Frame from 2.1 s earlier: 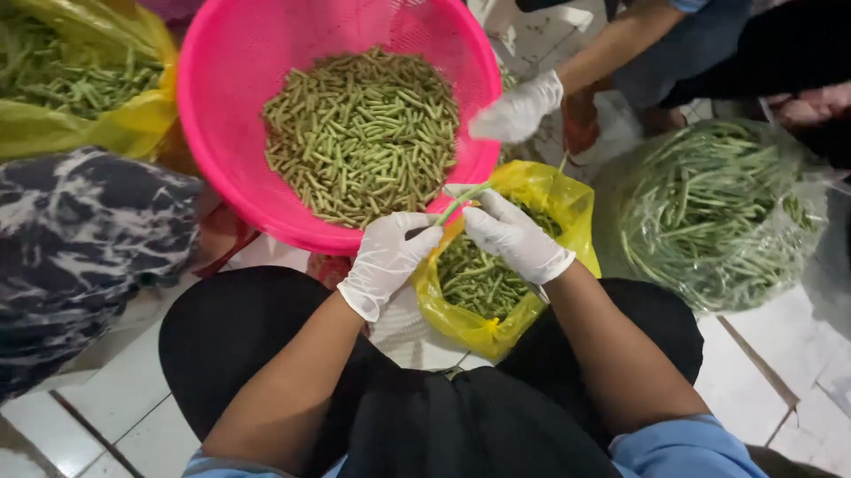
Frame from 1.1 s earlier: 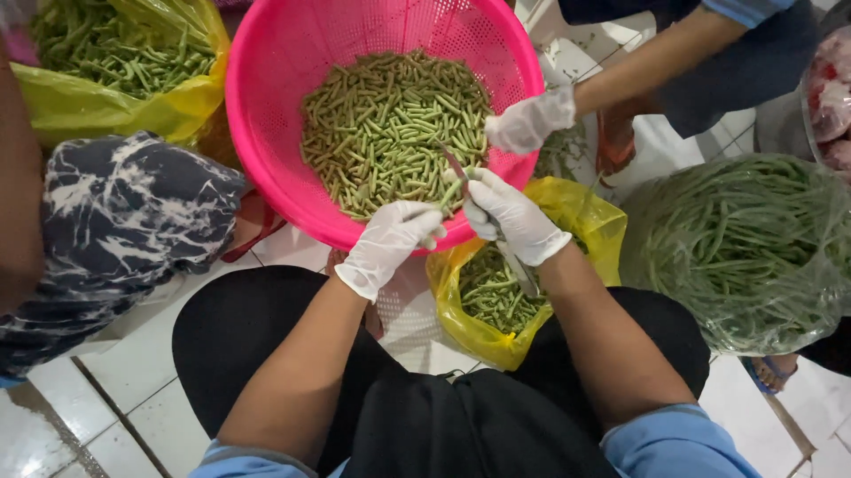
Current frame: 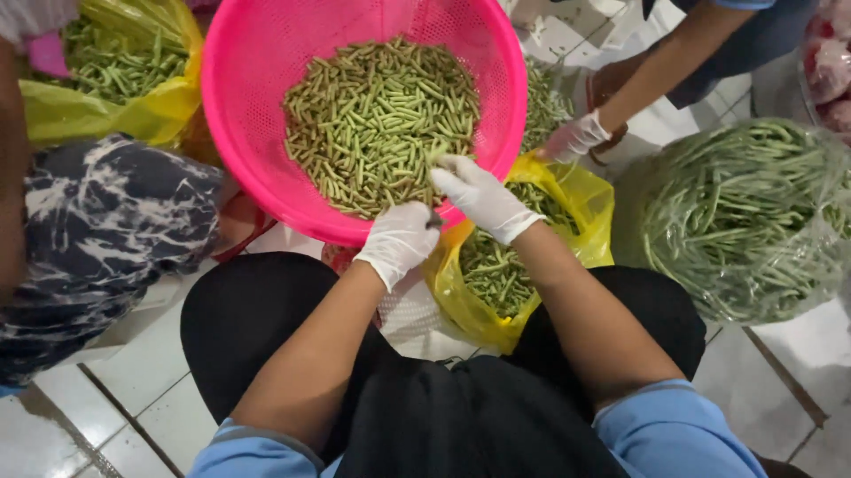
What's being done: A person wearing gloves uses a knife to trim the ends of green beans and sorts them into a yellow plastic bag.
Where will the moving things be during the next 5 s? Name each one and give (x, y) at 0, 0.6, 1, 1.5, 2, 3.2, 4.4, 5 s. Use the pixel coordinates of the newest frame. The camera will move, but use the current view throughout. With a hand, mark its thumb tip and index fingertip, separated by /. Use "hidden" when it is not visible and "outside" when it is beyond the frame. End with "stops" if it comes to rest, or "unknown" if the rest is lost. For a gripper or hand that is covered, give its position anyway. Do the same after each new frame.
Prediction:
knife with pale handle: (437, 218) (687, 240) (720, 309) (667, 305) (616, 342) (629, 265) (521, 210) (478, 164)
green bean: hidden hidden hidden (566, 255) (574, 254) (504, 214) (526, 197) hidden
left hand: (433, 227)/(434, 223) (515, 264)/(517, 264) (520, 261)/(519, 267) (571, 253)/(570, 246) (566, 265)/(565, 259) (493, 198)/(514, 179) (506, 217)/(507, 216) (467, 244)/(464, 246)
right hand: (428, 174)/(436, 160) (704, 196)/(661, 190) (737, 252)/(703, 254) (666, 263)/(641, 239) (592, 264)/(577, 245) (634, 222)/(635, 187) (517, 206)/(507, 193) (477, 169)/(485, 126)

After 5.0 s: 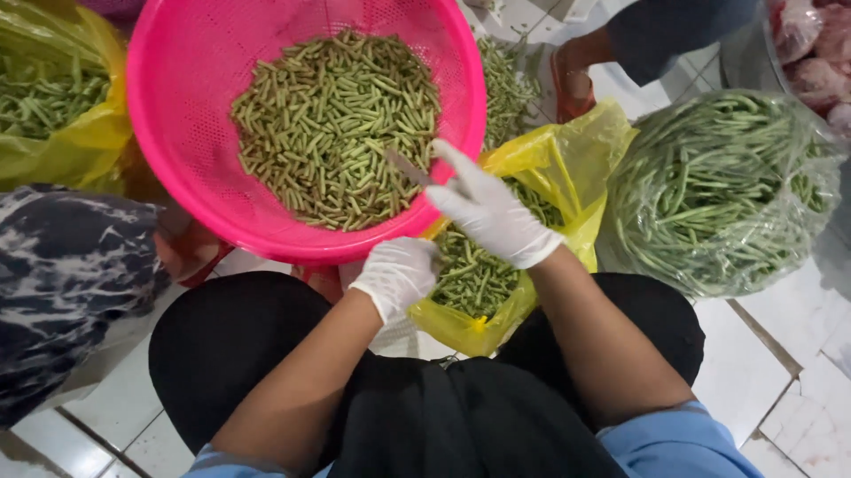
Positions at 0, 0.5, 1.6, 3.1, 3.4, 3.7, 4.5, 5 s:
knife with pale handle: (432, 186) (708, 241) (610, 267) (532, 274) (515, 265) (481, 246) (447, 223) (438, 235)
green bean: hidden hidden (548, 239) (492, 242) (479, 226) (453, 215) (402, 205) (403, 191)
left hand: (435, 260)/(434, 260) (514, 257)/(511, 260) (517, 263)/(519, 233) (484, 250)/(498, 245) (469, 254)/(461, 234) (447, 246)/(438, 226) (388, 220)/(400, 212) (386, 219)/(393, 211)
right hand: (431, 194)/(437, 144) (742, 185)/(710, 176) (609, 241)/(598, 219) (525, 248)/(498, 225) (501, 242)/(481, 213) (462, 236)/(445, 215) (427, 186)/(411, 186) (408, 217)/(400, 204)

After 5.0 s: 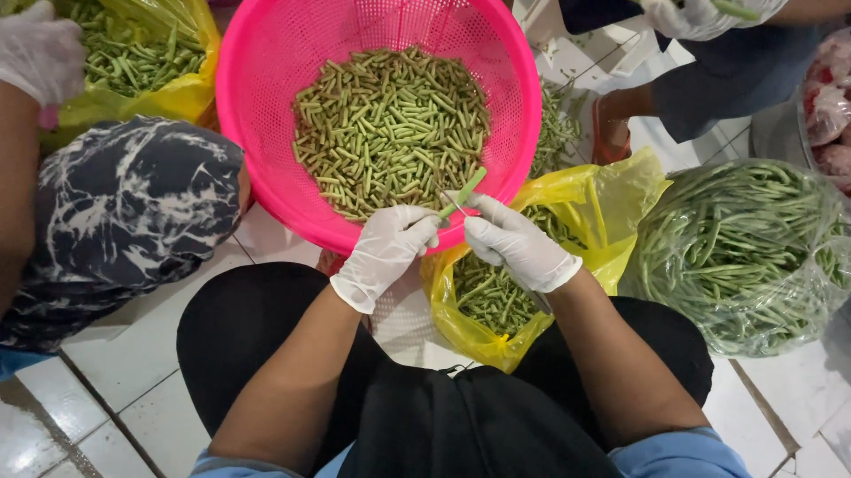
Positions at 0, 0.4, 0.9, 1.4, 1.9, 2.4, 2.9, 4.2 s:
knife with pale handle: (489, 242) (452, 223) (742, 257) (797, 327) (665, 323) (630, 312) (603, 296) (544, 265)
green bean: (460, 197) (438, 204) hidden hidden hidden hidden hidden hidden
green bean: hidden hidden hidden hidden hidden (573, 259) (538, 254) (511, 246)
left hand: (437, 220)/(442, 215) (444, 232)/(438, 224) (535, 261)/(533, 255) (543, 262)/(542, 267) (533, 281)/(537, 276) (546, 270)/(552, 254) (572, 251)/(552, 266) (521, 249)/(518, 241)
right hand: (466, 220)/(457, 207) (451, 201)/(442, 196) (787, 218)/(733, 205) (832, 299)/(795, 277) (673, 276)/(654, 253) (648, 268)/(607, 268) (606, 259)/(588, 254) (535, 258)/(521, 224)

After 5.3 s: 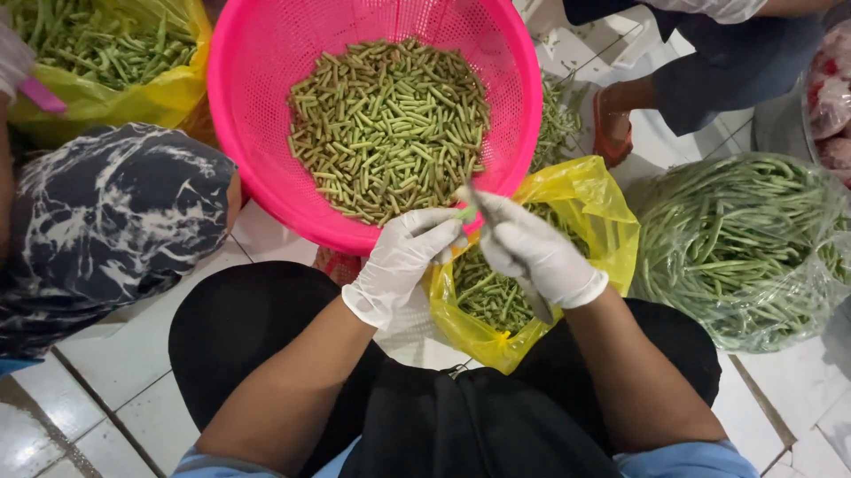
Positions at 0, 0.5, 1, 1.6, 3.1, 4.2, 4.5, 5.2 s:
knife with pale handle: (503, 248) (526, 256) (474, 217) (512, 268) (777, 255) (806, 332) (724, 324) (601, 302)
green bean: (461, 220) (481, 208) (479, 196) (465, 208) hidden hidden hidden hidden
green bean: hidden hidden hidden hidden hidden hidden (589, 225) (579, 262)
left hand: (463, 223)/(462, 210) (468, 233)/(470, 228) (460, 229)/(458, 218) (457, 221)/(457, 210) (515, 261)/(539, 239) (521, 230)/(516, 222) (558, 232)/(560, 219) (571, 256)/(579, 256)
right hand: (492, 225)/(463, 200) (499, 221)/(485, 187) (473, 202)/(467, 204) (482, 232)/(468, 200) (837, 234)/(766, 196) (835, 313)/(801, 285) (759, 275)/(699, 280) (610, 260)/(586, 255)

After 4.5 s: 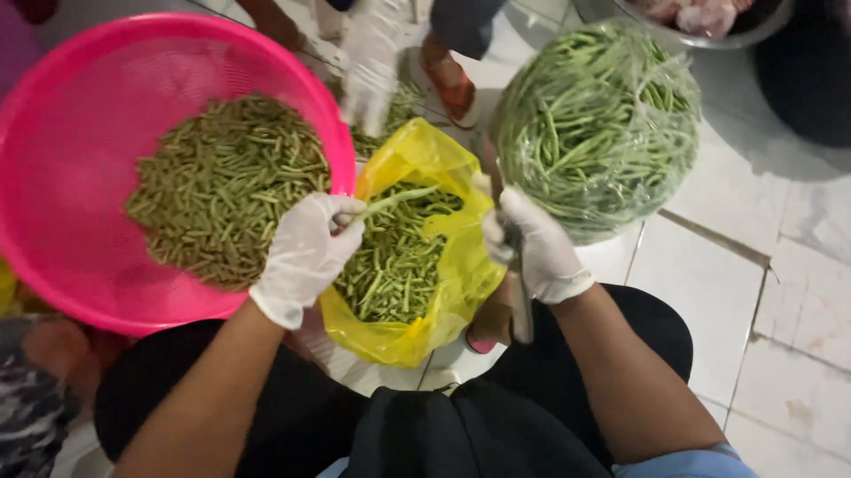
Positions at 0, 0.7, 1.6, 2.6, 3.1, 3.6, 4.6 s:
knife with pale handle: (509, 236) (410, 271) (463, 283) (349, 276) (311, 269) (275, 256) (239, 256)
green bean: (388, 202) (362, 249) (231, 225) (304, 245) (262, 231) (237, 242) (246, 239)
left hand: (361, 224)/(361, 210) (345, 250)/(343, 248) (224, 223)/(232, 200) (314, 268)/(315, 251) (251, 263)/(249, 251) (242, 255)/(246, 247) (267, 265)/(270, 254)
right hand: (509, 178)/(473, 208) (393, 231)/(378, 236) (422, 231)/(425, 241) (306, 263)/(291, 237) (255, 238)/(269, 247) (233, 236)/(229, 226) (239, 262)/(242, 245)

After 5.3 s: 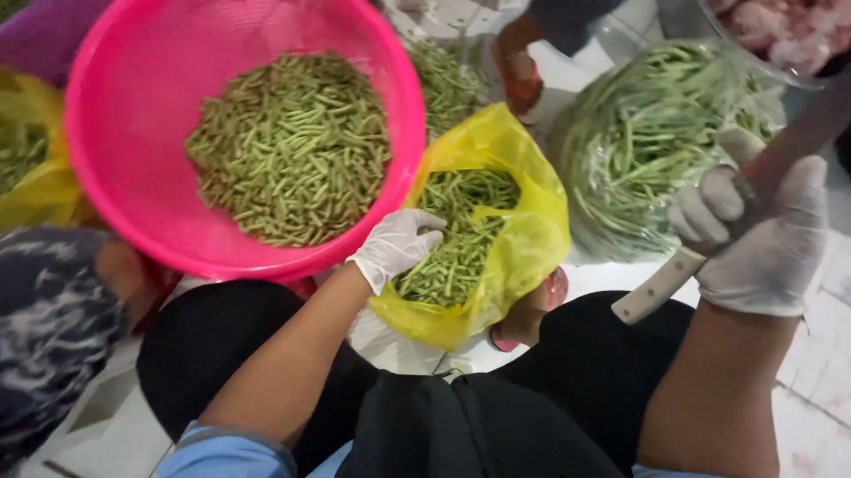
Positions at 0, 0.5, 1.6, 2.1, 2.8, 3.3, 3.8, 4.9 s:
knife with pale handle: (738, 202) (771, 242) (614, 248) (486, 271) (467, 246) (516, 234) (523, 255) (355, 201)
yellow plastic bag of bean trimmings: (473, 232) (462, 251) (466, 242) stops
green bean: hidden hidden (518, 222) (442, 223) (394, 229) (405, 200) (402, 230) (355, 180)
left hand: (437, 236)/(443, 227) (578, 331)/(556, 282) (482, 248)/(469, 227) (452, 244)/(445, 209) (404, 225)/(405, 235) (405, 206)/(416, 186) (400, 201)/(407, 185) (329, 226)/(328, 214)
right hand: (816, 169)/(727, 138) (819, 223)/(745, 208) (627, 196)/(579, 187) (464, 230)/(454, 210) (453, 213)/(436, 217) (519, 170)/(494, 191) (510, 211)/(487, 199) (350, 191)/(351, 193)

